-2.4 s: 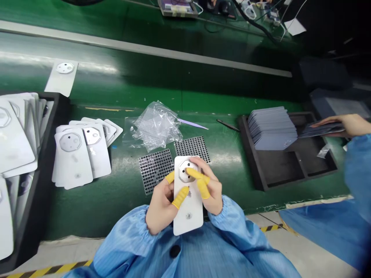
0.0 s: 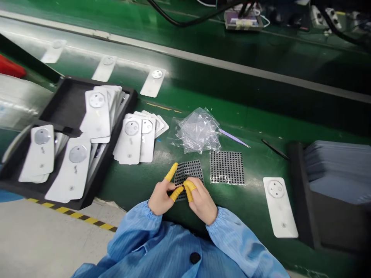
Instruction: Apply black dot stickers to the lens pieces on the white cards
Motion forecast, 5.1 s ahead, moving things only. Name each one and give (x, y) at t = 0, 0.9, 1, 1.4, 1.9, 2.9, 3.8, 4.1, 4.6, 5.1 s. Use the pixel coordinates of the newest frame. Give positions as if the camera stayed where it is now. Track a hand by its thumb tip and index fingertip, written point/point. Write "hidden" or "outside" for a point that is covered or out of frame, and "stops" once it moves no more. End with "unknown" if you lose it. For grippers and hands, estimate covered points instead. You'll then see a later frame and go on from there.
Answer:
white card with lens piece: (153, 82) (180, 132) (182, 136) (201, 171) (212, 177) (142, 160) (181, 193) (178, 195) (171, 197) (184, 197)
sheet of black dot stickers: (187, 179) (186, 182) (186, 182) (186, 182) (186, 182) (186, 178) (190, 175) (187, 173) (187, 173) (185, 171)
right hand: (191, 189)/(182, 185) (201, 183)/(194, 177) (201, 183)/(195, 177) (218, 172)/(215, 165) (213, 193)/(211, 175) (189, 190)/(186, 181) (192, 190)/(188, 180) (188, 186)/(184, 180) (188, 183)/(183, 181) (193, 189)/(190, 182)

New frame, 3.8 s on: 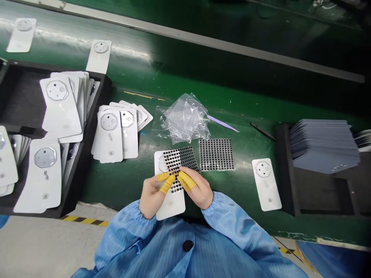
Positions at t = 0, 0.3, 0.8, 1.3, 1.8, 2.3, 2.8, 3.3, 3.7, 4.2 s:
white card with lens piece: (169, 188) (168, 185) (166, 187) (177, 186) (190, 185) (193, 183) (194, 184) (198, 193) (196, 192) (199, 193)
sheet of black dot stickers: (180, 167) (177, 165) (177, 165) (173, 163) stops
right hand: (184, 182)/(178, 173) (178, 178)/(174, 173) (179, 176)/(173, 174) (183, 181)/(178, 175) (192, 198)/(184, 181) (195, 190)/(189, 173) (197, 189)/(190, 171) (203, 196)/(195, 172) (203, 189)/(191, 172) (209, 183)/(196, 170)

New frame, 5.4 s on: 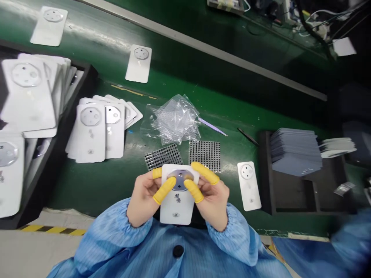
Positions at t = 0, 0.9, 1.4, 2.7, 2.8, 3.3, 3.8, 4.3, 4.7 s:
white card with lens piece: (178, 194) (247, 183) stops
white card with lens piece: (139, 63) (139, 63) (139, 63) (139, 63) (139, 63) (139, 63) (156, 61) (208, 173) (205, 172)
sheet of black dot stickers: (163, 160) (165, 167) (167, 169) (165, 171) (164, 171) (161, 173) stops
left hand: (178, 181)/(178, 176) (162, 172)/(150, 150) (161, 176)/(161, 173) (163, 181)/(161, 169) (164, 180)/(161, 169) (152, 120)/(137, 99) (163, 63)/(158, 60) (193, 194)/(188, 164) (193, 191)/(189, 172)
right hand: (184, 183)/(189, 166) (193, 177)/(189, 167) (171, 182)/(165, 175) (169, 179)/(163, 176) (168, 179)/(163, 176) (169, 180)/(165, 177) (180, 175)/(176, 171) (205, 165)/(206, 159) (202, 175)/(207, 164)

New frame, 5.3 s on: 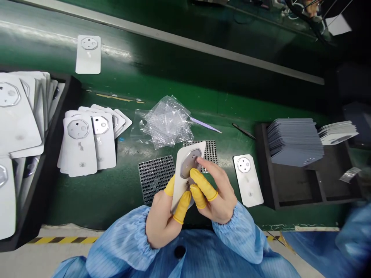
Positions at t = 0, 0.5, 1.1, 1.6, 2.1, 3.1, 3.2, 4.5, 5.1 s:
white card with lens piece: (187, 176) (183, 175) (113, 192) (149, 199) (143, 193) (169, 187) (169, 186) (171, 197) (170, 196)
sheet of black dot stickers: (157, 178) (157, 178) (160, 170) (160, 172) (158, 174) (147, 172) stops
left hand: (182, 199)/(190, 175) (186, 194)/(184, 171) (124, 184)/(124, 182) (161, 186)/(163, 184) (154, 189)/(153, 184) (171, 194)/(166, 167) (170, 194)/(167, 167) (173, 185)/(176, 175) (173, 186)/(177, 177)
right hand: (194, 188)/(190, 175) (193, 188)/(190, 170) (166, 183)/(158, 177) (169, 188)/(160, 186) (165, 180)/(161, 179) (171, 193)/(164, 179) (172, 193)/(163, 177) (181, 178)/(186, 157) (180, 182)/(186, 160)

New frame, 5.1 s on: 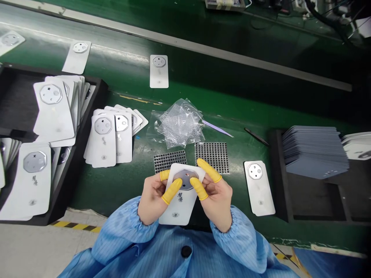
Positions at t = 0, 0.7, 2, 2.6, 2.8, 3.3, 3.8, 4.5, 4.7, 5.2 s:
white card with lens piece: (180, 194) (181, 191) (261, 188) stops
white card with lens piece: (159, 71) (159, 71) hidden (107, 142) (140, 175) (161, 174) (162, 176) (174, 184) (173, 178) (174, 174)
sheet of black dot stickers: (169, 162) (169, 162) (169, 162) (172, 172) (167, 176) (174, 172) (175, 177) (159, 170) stops
right hand: (191, 181)/(199, 161) (191, 177)/(195, 159) (234, 189)/(236, 174) (188, 181)/(185, 173) (188, 187)/(184, 178) (180, 187)/(170, 182) (174, 183)/(169, 183) (188, 184)/(180, 175) (184, 192)/(177, 179) (182, 194)/(178, 172)

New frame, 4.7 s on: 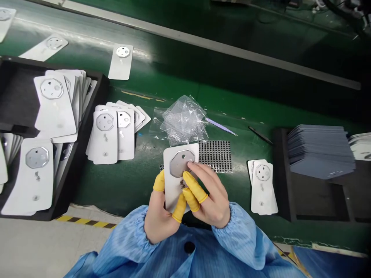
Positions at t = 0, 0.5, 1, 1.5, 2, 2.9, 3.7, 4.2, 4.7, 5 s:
white card with lens piece: (181, 178) (182, 175) (187, 182) (188, 183) (188, 181) (188, 180) (178, 191) (178, 186) (176, 185) (174, 185)
left hand: (188, 196)/(173, 166) (188, 194)/(178, 163) (191, 193)/(175, 163) (194, 200)/(179, 164) (193, 198)/(185, 168) (189, 199)/(185, 171) (188, 181)/(185, 174) (184, 177)/(183, 171) (184, 176)/(180, 168) (178, 179)/(177, 171)
right hand: (189, 191)/(182, 177) (186, 193)/(182, 170) (204, 183)/(194, 166) (198, 189)/(191, 180) (197, 191)/(191, 176) (199, 192)/(193, 180) (192, 180)/(196, 166) (192, 177)/(195, 163) (189, 173)/(193, 157) (187, 177)/(190, 162)

